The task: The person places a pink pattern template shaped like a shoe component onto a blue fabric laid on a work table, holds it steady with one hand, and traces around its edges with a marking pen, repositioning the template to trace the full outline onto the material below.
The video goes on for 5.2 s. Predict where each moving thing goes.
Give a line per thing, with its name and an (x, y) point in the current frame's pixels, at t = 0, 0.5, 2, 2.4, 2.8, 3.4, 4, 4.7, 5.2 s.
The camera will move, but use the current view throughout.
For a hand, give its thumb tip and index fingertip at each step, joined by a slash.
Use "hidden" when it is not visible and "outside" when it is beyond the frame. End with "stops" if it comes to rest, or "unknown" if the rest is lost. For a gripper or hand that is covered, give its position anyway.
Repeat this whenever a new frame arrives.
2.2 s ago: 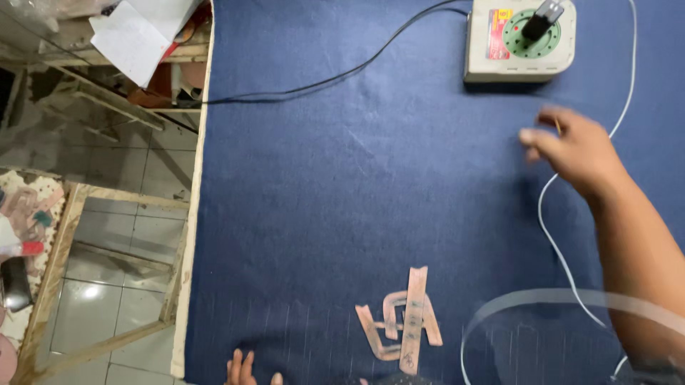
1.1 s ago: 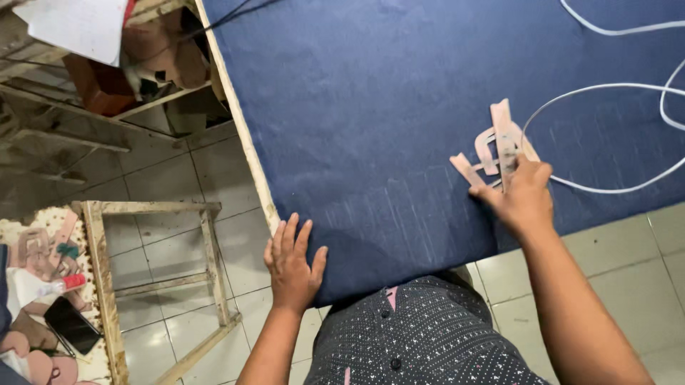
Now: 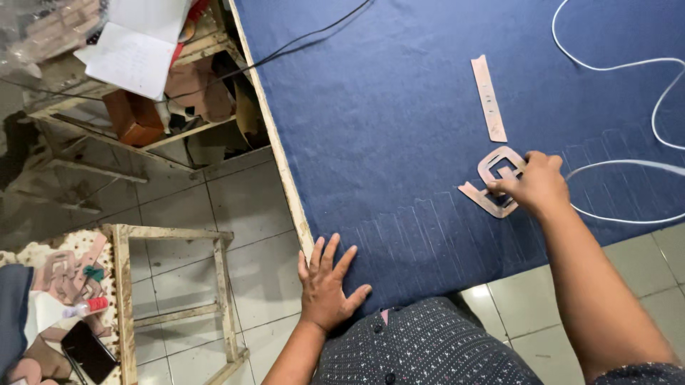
pink interlocking-loop pattern template: (496, 186) (434, 194) (333, 192) stops
left hand: (368, 288)/(353, 249) (346, 250)/(336, 230) (313, 226)/(307, 208) (319, 227)/(312, 208) (311, 228)/(313, 212) (317, 227)/(314, 212) (315, 228)/(313, 213) (319, 226)/(314, 212) (321, 224)/(316, 211)
right hand: (489, 188)/(530, 157) (462, 180)/(468, 179) (372, 173)/(364, 151) (379, 190)/(369, 155) stops

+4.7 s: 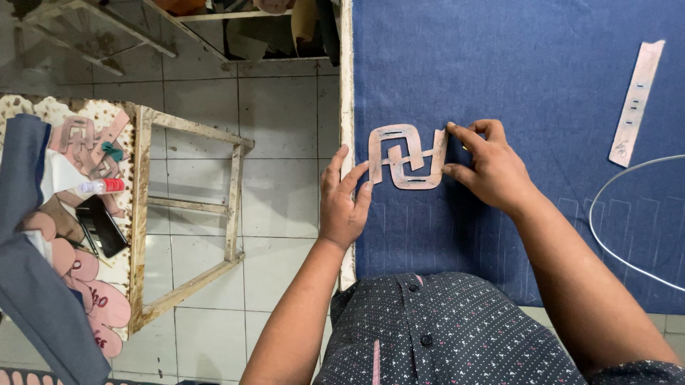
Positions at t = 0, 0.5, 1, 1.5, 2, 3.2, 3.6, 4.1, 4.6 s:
thin marking pen: (464, 148) (466, 148) (469, 146) hidden hidden hidden hidden (430, 141) (442, 158)
left hand: (369, 184)/(368, 167) (371, 183)/(370, 166) (376, 180)/(375, 164) (407, 185)/(407, 162) (419, 201)/(409, 170) (416, 191)/(412, 169) (416, 192)/(414, 174) (415, 194)/(418, 170) (403, 186)/(418, 164)
right hand: (446, 171)/(452, 125) (447, 170)/(453, 124) (450, 169)/(456, 124) (453, 163)/(456, 122) (378, 166)/(378, 161) (378, 133)/(377, 131) (397, 128)/(393, 124) (435, 142)/(434, 137) (449, 163)/(446, 156)

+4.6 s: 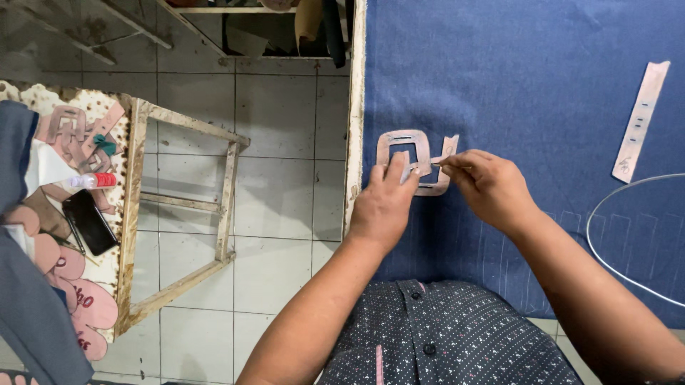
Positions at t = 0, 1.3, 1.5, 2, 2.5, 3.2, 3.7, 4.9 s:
thin marking pen: (442, 166) (429, 171) (431, 164) (423, 145) (415, 147) (411, 169) (407, 191) (417, 170)
left hand: (402, 193)/(417, 171) (385, 180)/(396, 166) (384, 180)/(393, 168) (384, 182)/(391, 177) (384, 183)/(387, 181) (384, 182)/(388, 180) (382, 184)/(389, 181) (390, 185)/(393, 178)
right hand: (449, 171)/(446, 164) (434, 173)/(434, 169) (435, 170)/(435, 166) (428, 144)/(426, 140) (419, 149)/(417, 145) (415, 176)/(415, 170) (412, 198)/(410, 192) (422, 179)/(421, 172)

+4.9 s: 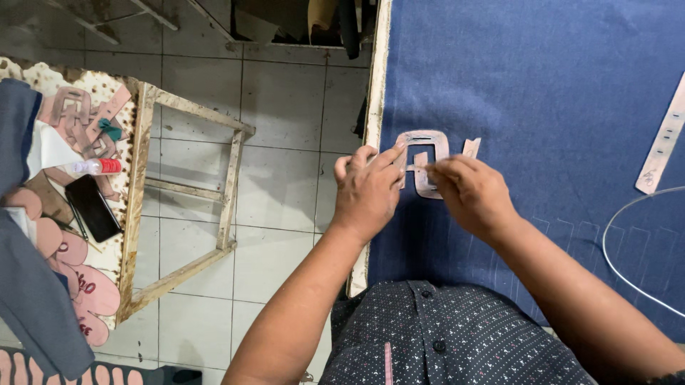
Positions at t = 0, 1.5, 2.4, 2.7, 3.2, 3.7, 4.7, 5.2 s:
thin marking pen: (427, 169) (441, 167) (472, 161) (472, 156) (479, 139) (491, 136) (470, 198) (458, 199)
left hand: (398, 183)/(402, 176) (423, 184)/(422, 164) (419, 186)/(444, 159) (419, 185)/(445, 159) (421, 184)/(446, 158) (421, 184)/(446, 158) (421, 184)/(441, 161) (409, 181)/(431, 159)
right hand: (431, 178)/(431, 172) (448, 174)/(447, 167) (478, 164)/(480, 158) (481, 158)/(482, 152) (484, 142)/(486, 139) (498, 139)/(500, 135) (474, 209)/(475, 201) (456, 208)/(456, 201)

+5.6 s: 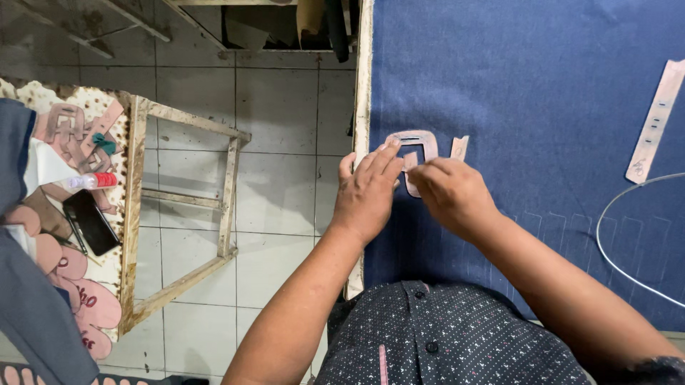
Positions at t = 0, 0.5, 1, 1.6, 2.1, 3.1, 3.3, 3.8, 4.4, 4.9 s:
pink interlocking-loop pattern template: (423, 164) (424, 166) (423, 165) (423, 164) (428, 157) (496, 156) (491, 158) (499, 160) stops
thin marking pen: (439, 196) (437, 190) (445, 156) (421, 138) (465, 152) (545, 178) (547, 184) hidden hidden hidden
left hand: (392, 180)/(400, 159) (415, 192)/(403, 164) (414, 191)/(403, 162) (410, 188)/(404, 159) (411, 186)/(401, 152) (393, 183)/(389, 153) (411, 190)/(401, 164) (454, 194)/(456, 175) stops
right hand: (415, 184)/(414, 179) (441, 201)/(440, 193) (448, 164)/(450, 157) (425, 141)/(424, 136) (409, 160)/(404, 129) (533, 180)/(532, 177) (530, 182)/(541, 174) (537, 185)/(542, 159) stops

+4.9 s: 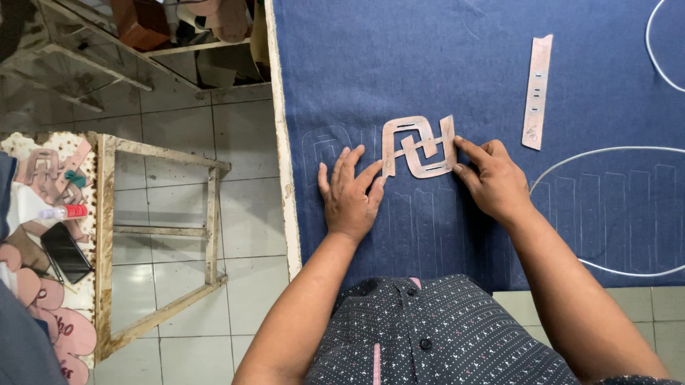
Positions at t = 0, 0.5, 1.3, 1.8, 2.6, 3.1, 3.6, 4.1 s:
thin marking pen: hidden hidden hidden hidden (385, 175) (383, 142) (417, 115) (439, 139)
left hand: (383, 182)/(380, 165) (381, 181)/(379, 162) (383, 181)/(383, 163) (415, 175)/(418, 156) (433, 195)/(428, 165) (429, 181)/(420, 155) (424, 186)/(426, 162) (416, 181)/(424, 156)

